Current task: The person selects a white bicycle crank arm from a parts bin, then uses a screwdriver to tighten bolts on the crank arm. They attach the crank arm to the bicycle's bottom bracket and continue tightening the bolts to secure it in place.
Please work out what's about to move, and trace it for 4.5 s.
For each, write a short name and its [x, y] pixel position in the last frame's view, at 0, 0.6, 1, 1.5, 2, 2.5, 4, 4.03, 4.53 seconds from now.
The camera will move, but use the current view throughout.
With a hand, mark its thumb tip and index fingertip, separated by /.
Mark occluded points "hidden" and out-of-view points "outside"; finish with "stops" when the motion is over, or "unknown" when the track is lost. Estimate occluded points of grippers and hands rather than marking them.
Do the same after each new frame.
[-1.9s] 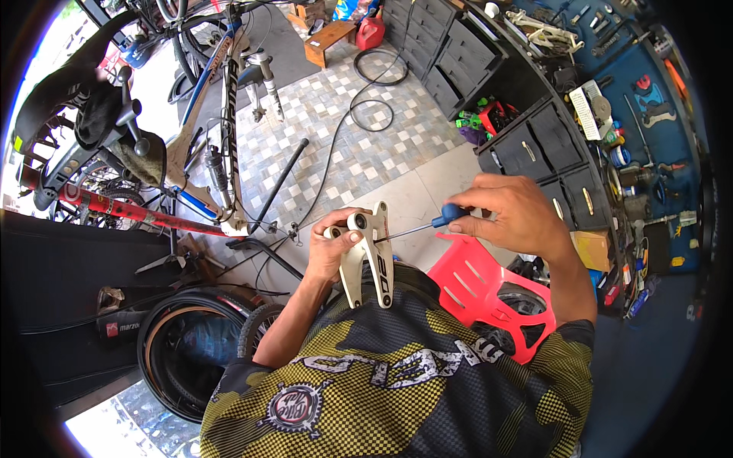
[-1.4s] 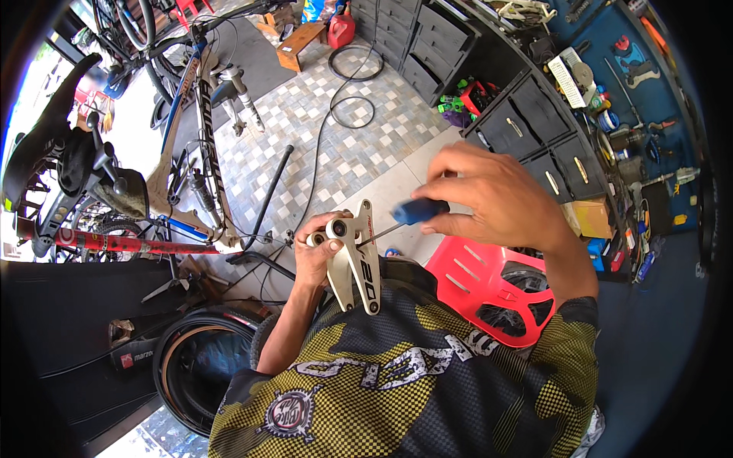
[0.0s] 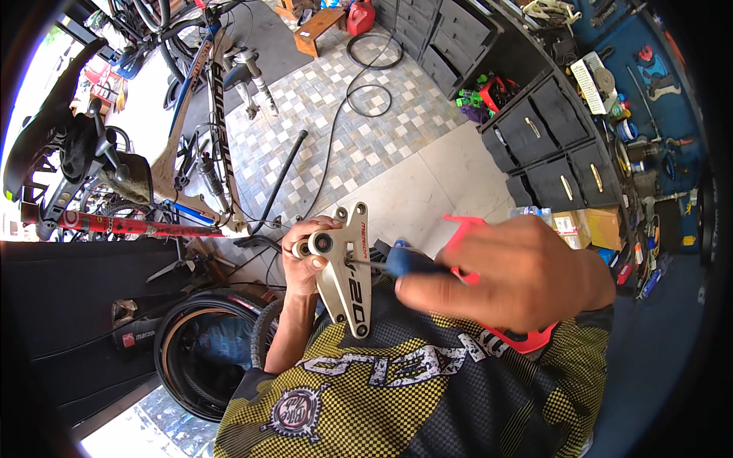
blue T-handle hex screwdriver: [396, 267] [414, 239] [392, 252] [407, 257] [405, 249] [393, 252] [416, 250] [414, 250] [409, 236]
left hand: [322, 266]/[322, 226] [334, 253]/[328, 220] [321, 255]/[322, 223] [334, 261]/[327, 226] [327, 262]/[322, 224] [324, 256]/[318, 223] [332, 262]/[326, 229] stops
right hand: [450, 293]/[413, 288] [446, 237]/[421, 233] [429, 245]/[390, 244] [435, 276]/[403, 192] [442, 249]/[402, 205] [441, 250]/[395, 236] [435, 254]/[412, 208] [430, 250]/[406, 202] [432, 240]/[419, 205]

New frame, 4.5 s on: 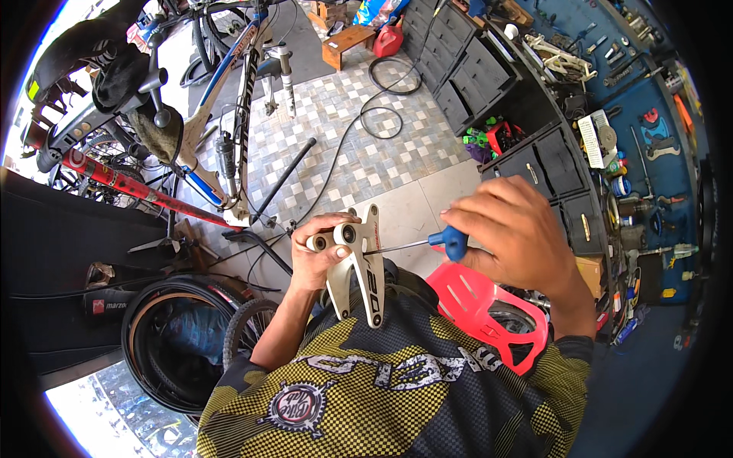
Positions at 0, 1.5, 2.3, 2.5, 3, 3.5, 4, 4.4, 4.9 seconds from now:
white bicycle rocker link (crank arm): [362, 263] [382, 185] [385, 182] [384, 182] [377, 184] [310, 154] [247, 162] [224, 182] [239, 171]
blue T-handle hex screwdriver: [436, 239] [417, 234] [422, 238] [423, 238] [422, 217] [342, 197] [267, 187] [259, 200] [270, 189]
left hand: [348, 253]/[344, 222] [353, 181]/[346, 170] [383, 183]/[365, 166] [383, 186]/[364, 166] [372, 180]/[363, 168] [266, 176]/[280, 178] [180, 159]/[198, 157] [211, 148]/[228, 143] [222, 149]/[227, 162]
right hand: [455, 245]/[450, 212] [387, 199]/[377, 183] [400, 200]/[396, 157] [401, 203]/[398, 156] [388, 194]/[377, 162] [325, 152]/[326, 159] [249, 142]/[259, 148] [234, 162]/[240, 163] [252, 153]/[246, 173]

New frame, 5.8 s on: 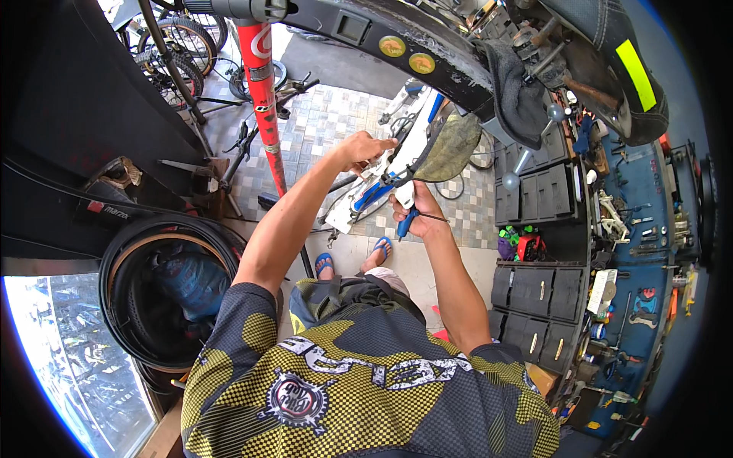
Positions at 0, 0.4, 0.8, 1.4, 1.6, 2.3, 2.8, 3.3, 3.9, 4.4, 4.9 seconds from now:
white bicycle rocker link (crank arm): [389, 183] [387, 185] [386, 182] [377, 192] [379, 189] [385, 186] [391, 184] [388, 183] [390, 186] [387, 182] [388, 179]
blue T-handle hex screwdriver: [410, 219] [410, 223] [407, 219] [413, 212] [417, 210] [419, 211] [418, 212] [412, 211] [419, 206] [433, 198] [403, 177]
left hand: [398, 143]/[382, 160] [390, 145]/[379, 158] [368, 163]/[376, 161] [375, 160]/[384, 163] [377, 157]/[387, 162] [380, 161]/[389, 165] [368, 162]/[381, 168] [359, 174]/[364, 166] [393, 203]/[361, 166] [383, 196]/[357, 171] [388, 196]/[360, 173]
right hand: [410, 174]/[396, 185] [411, 176]/[394, 185] [408, 170]/[395, 186] [409, 162]/[397, 174] [409, 159]/[398, 178] [411, 163]/[402, 190] [400, 166]/[385, 181] [407, 160]/[387, 179] [406, 162]/[401, 186] [404, 170]/[403, 193] [489, 117]/[469, 113]

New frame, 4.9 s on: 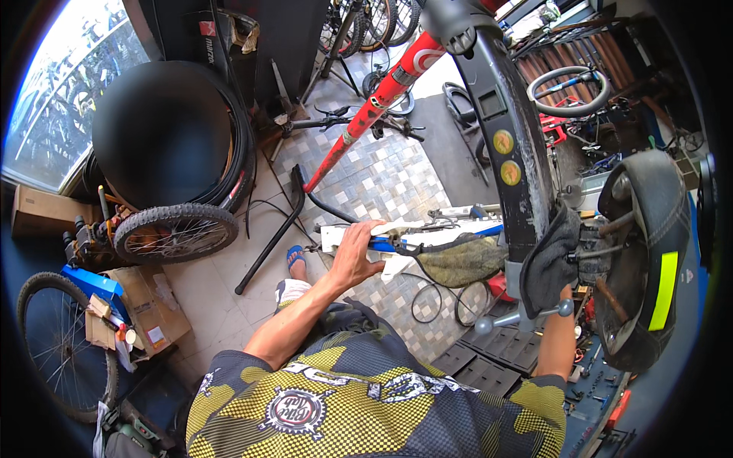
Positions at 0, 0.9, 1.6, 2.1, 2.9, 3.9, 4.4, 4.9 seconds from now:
white bicycle rocker link (crank arm): [395, 248] [397, 255] [394, 256] [398, 247] [394, 253] [393, 264] stops
blue T-handle hex screwdriver: [406, 259] [398, 173] [387, 181] [386, 184] [399, 173] [400, 182] [396, 181] [401, 177]
left hand: [381, 260]/[383, 223] [385, 276]/[384, 231] [383, 274]/[382, 231] [385, 270]/[384, 226] [381, 275]/[382, 231] [379, 275]/[379, 235] [378, 274]/[377, 234] [373, 285]/[376, 237]
right hand: [509, 281]/[498, 266] [395, 162]/[387, 158] [380, 168]/[372, 170] [377, 173]/[369, 174] [396, 162]/[386, 159] [399, 174]/[387, 170] [390, 170]/[381, 171] [398, 167]/[388, 167]

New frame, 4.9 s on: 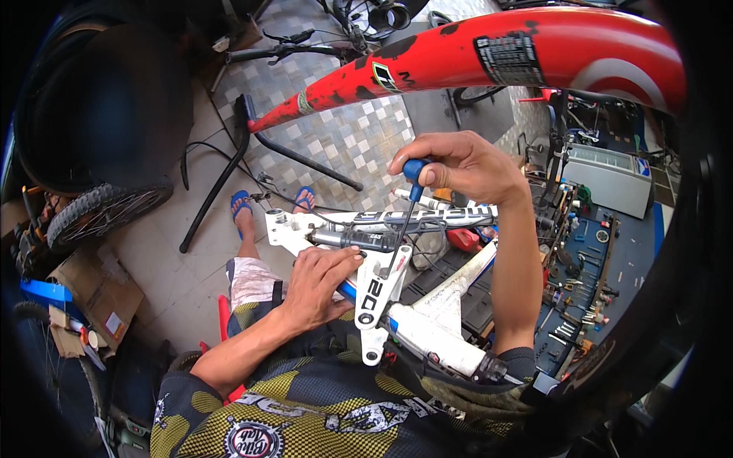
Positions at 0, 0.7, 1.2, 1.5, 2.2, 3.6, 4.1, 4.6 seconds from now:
white bicycle rocker link (crank arm): [377, 291] [374, 301] [366, 282] [366, 268] [351, 242] hidden [342, 266] [352, 273]
blue T-handle hex screwdriver: [415, 195] [396, 207] [393, 200] [378, 190] [384, 182] hidden [366, 194] [369, 205]
left hand: [349, 301]/[359, 258] [343, 306]/[356, 261] [346, 292]/[352, 250] [342, 282]/[348, 242] [337, 280]/[333, 233] [247, 250]/[237, 207] [312, 296]/[312, 274] [370, 290]/[290, 245]
right hand: [415, 182]/[393, 167] [405, 204]/[377, 187] [399, 178]/[386, 157] [373, 175]/[368, 157] [421, 184]/[361, 162] [392, 180]/[356, 143] [388, 160]/[342, 179] [381, 168]/[344, 185]

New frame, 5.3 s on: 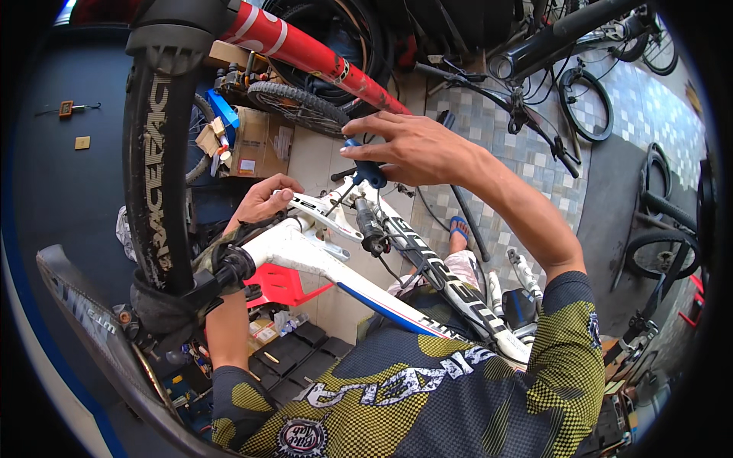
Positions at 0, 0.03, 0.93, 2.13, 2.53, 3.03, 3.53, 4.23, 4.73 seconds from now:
white bicycle rocker link (crank arm): [322, 216] [322, 216] [322, 207] stops
blue T-handle hex screwdriver: [359, 175] [359, 176] [360, 166] [353, 157] [355, 158] [353, 154] [348, 154] [348, 156] [355, 159]
left hand: [289, 185]/[297, 196] [289, 185]/[298, 196] [283, 176]/[296, 184] stops
right hand: [379, 167]/[345, 150] [379, 168]/[345, 151] [355, 145]/[354, 142] [364, 147]/[336, 129] [350, 147]/[348, 147] [359, 154]/[347, 136] [363, 154]/[338, 135] [369, 154]/[343, 141] [344, 151]/[349, 146]

